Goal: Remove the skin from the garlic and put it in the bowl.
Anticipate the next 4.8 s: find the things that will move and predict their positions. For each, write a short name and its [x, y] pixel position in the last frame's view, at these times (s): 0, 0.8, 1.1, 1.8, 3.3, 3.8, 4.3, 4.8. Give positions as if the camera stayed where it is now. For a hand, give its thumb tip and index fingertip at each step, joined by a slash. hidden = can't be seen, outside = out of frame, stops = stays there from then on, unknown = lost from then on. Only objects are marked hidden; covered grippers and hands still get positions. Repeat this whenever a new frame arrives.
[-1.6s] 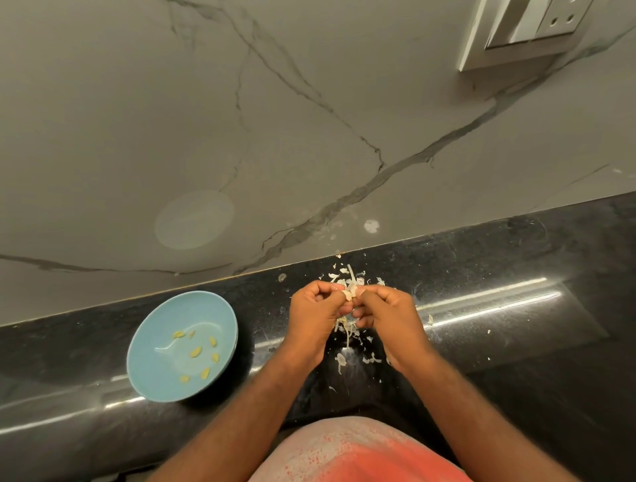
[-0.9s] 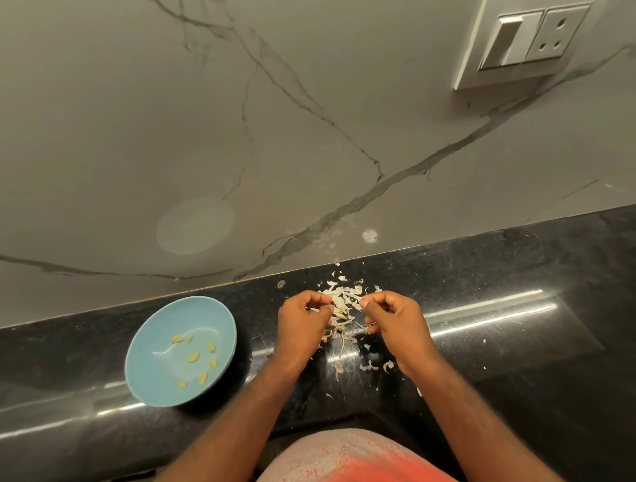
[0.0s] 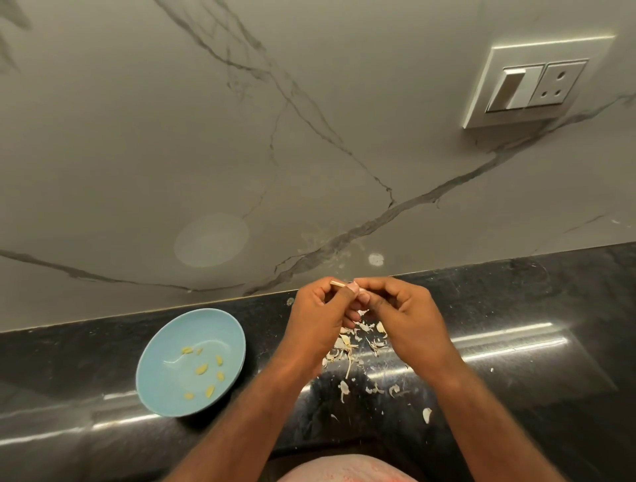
small garlic clove: [350, 287] [349, 299] [350, 300] [350, 321] [367, 311] [364, 316] [363, 310] [358, 310]
left hand: [354, 286]/[360, 296] [341, 300]/[345, 300] [335, 283]/[347, 302] [353, 322]/[349, 326] [365, 309]/[370, 307] [364, 319]/[366, 325] [369, 314]/[359, 321] [360, 314]/[354, 319]
right hand: [361, 295]/[353, 282] [357, 304]/[353, 298] [359, 307]/[357, 297] [351, 325]/[349, 320] [369, 313]/[368, 303] [365, 319]/[358, 307] [364, 314]/[366, 306] [362, 315]/[352, 307]

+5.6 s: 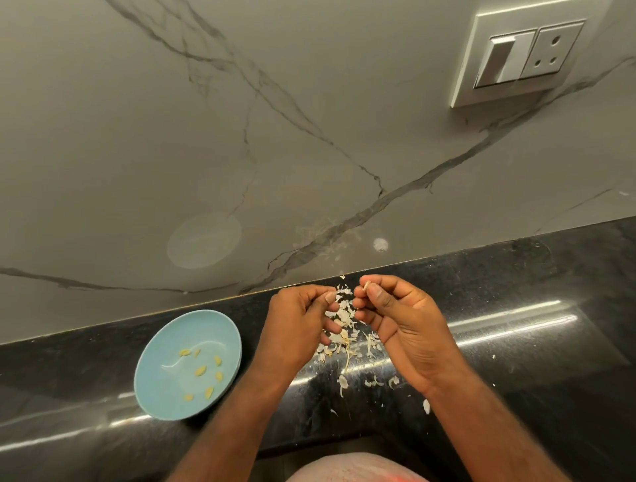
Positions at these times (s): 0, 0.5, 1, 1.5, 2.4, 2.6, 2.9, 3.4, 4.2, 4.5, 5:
small garlic clove: [367, 285] [364, 287] [358, 288] [357, 292] [359, 291] [356, 294] [358, 294] [347, 284] [364, 292] [365, 293] [357, 286]
left hand: [330, 295]/[340, 292] [333, 297]/[341, 293] [351, 291]/[359, 287] [350, 291]/[355, 285] [354, 292]/[360, 286] [346, 290]/[360, 290] [352, 293]/[363, 293] [344, 285]/[348, 281] [363, 291]/[373, 289] [363, 292]/[371, 289] [355, 285]/[357, 284]
right hand: [370, 291]/[360, 280] [367, 295]/[362, 282] [368, 290]/[355, 284] [360, 295]/[354, 297] [356, 292]/[357, 299] [359, 296]/[356, 301] [370, 301]/[364, 306] [379, 287]/[380, 281] [363, 292]/[362, 297] [360, 292]/[363, 299] [381, 273]/[382, 298]

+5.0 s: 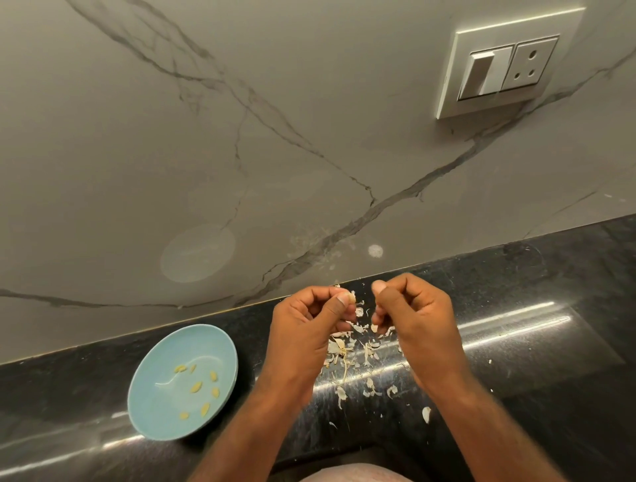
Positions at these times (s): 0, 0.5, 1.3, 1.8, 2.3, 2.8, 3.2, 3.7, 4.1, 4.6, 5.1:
small garlic clove: [351, 296] [354, 299] [357, 303] [352, 300] [356, 422] hidden hidden hidden hidden hidden hidden
left hand: [349, 296]/[351, 294] [350, 300]/[356, 299] [353, 301]/[359, 300] [343, 297]/[347, 290] [332, 306]/[343, 304] [318, 341]/[324, 343] [301, 367]/[310, 367] [299, 393]/[310, 394] [304, 388]/[309, 384] outside outside
right hand: [375, 283]/[376, 308] [356, 303]/[352, 304] [359, 303]/[357, 306] [355, 302]/[355, 305] [366, 308]/[360, 310] [366, 351]/[369, 355] [373, 364]/[359, 356] [386, 375]/[370, 380] [377, 374]/[368, 362] [400, 481]/[382, 481] outside

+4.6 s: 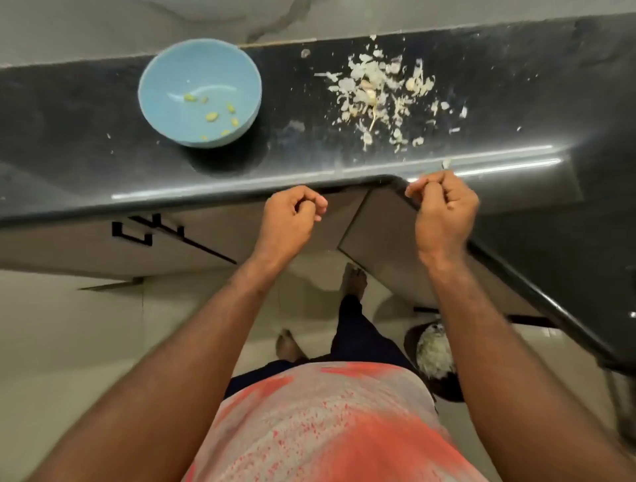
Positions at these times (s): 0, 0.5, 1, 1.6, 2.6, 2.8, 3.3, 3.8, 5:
small garlic clove: hidden hidden hidden hidden [291, 270] [285, 283] [228, 274] [337, 245] outside
left hand: [305, 208]/[325, 206] [300, 328]/[315, 322] [334, 340]/[338, 344] [288, 312]/[291, 308] [282, 287]/[285, 287] [282, 286]/[284, 283] [253, 269]/[256, 266] [337, 223]/[346, 227] outside
right hand: [425, 186]/[409, 185] [391, 311]/[376, 310] [338, 340]/[335, 349] [301, 298]/[301, 296] [296, 269]/[295, 268] [293, 279]/[290, 280] [262, 266]/[255, 261] [355, 238]/[345, 217] outside

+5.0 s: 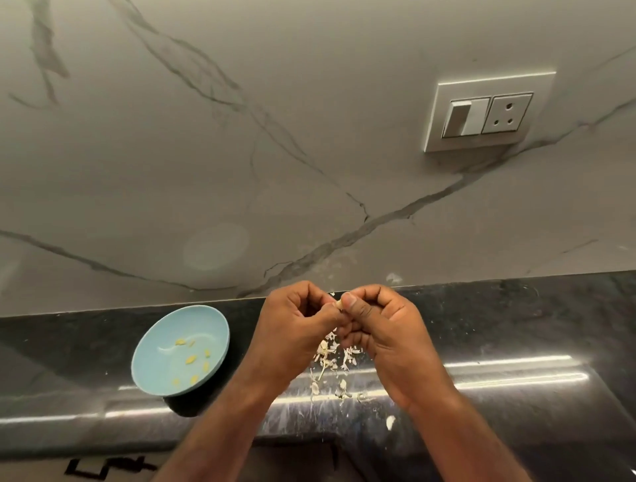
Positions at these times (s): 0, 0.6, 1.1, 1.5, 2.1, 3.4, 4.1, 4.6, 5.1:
small garlic clove: [339, 304] [336, 308] [352, 299] [353, 302] [344, 304] [342, 306] [303, 303] [281, 301] [179, 363]
left hand: [343, 305]/[335, 315] [336, 309]/[337, 317] [319, 293]/[330, 291] [335, 292]/[324, 301] [340, 302]/[342, 303] [338, 288]/[352, 302] [324, 309]/[331, 314] [263, 326]/[276, 333] [271, 342]/[282, 345]
right hand: [344, 300]/[342, 302] [343, 310]/[336, 304] [355, 300]/[349, 297] [353, 302]/[351, 293] [346, 306]/[344, 298] [342, 306]/[343, 303] [349, 288]/[311, 301] [281, 263]/[250, 281] [294, 275]/[292, 281]

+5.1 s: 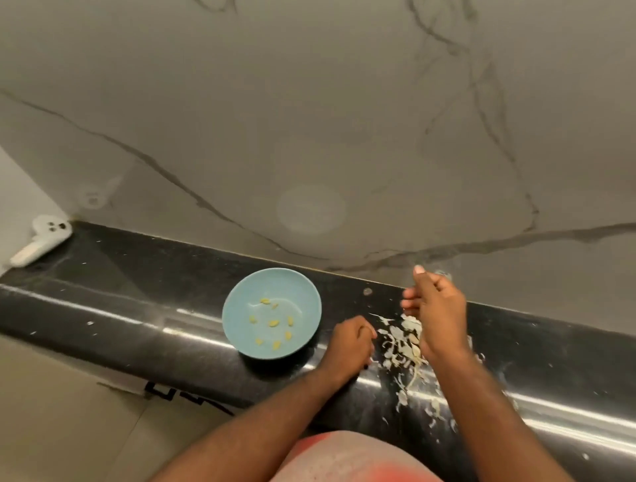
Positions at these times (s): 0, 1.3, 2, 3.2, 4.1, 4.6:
garlic clove with papery skin: hidden [434, 318] [450, 295] [444, 295] [451, 297] [463, 297]
left hand: [362, 332]/[375, 340] [384, 325]/[397, 326] [442, 306]/[442, 298] [444, 297]/[445, 288] [447, 295]/[451, 291] [450, 295]/[454, 299]
right hand: [416, 272]/[411, 278] [435, 315]/[433, 317] [455, 294]/[444, 294] [446, 298]/[443, 297] [451, 298]/[451, 301] [456, 297]/[463, 305]

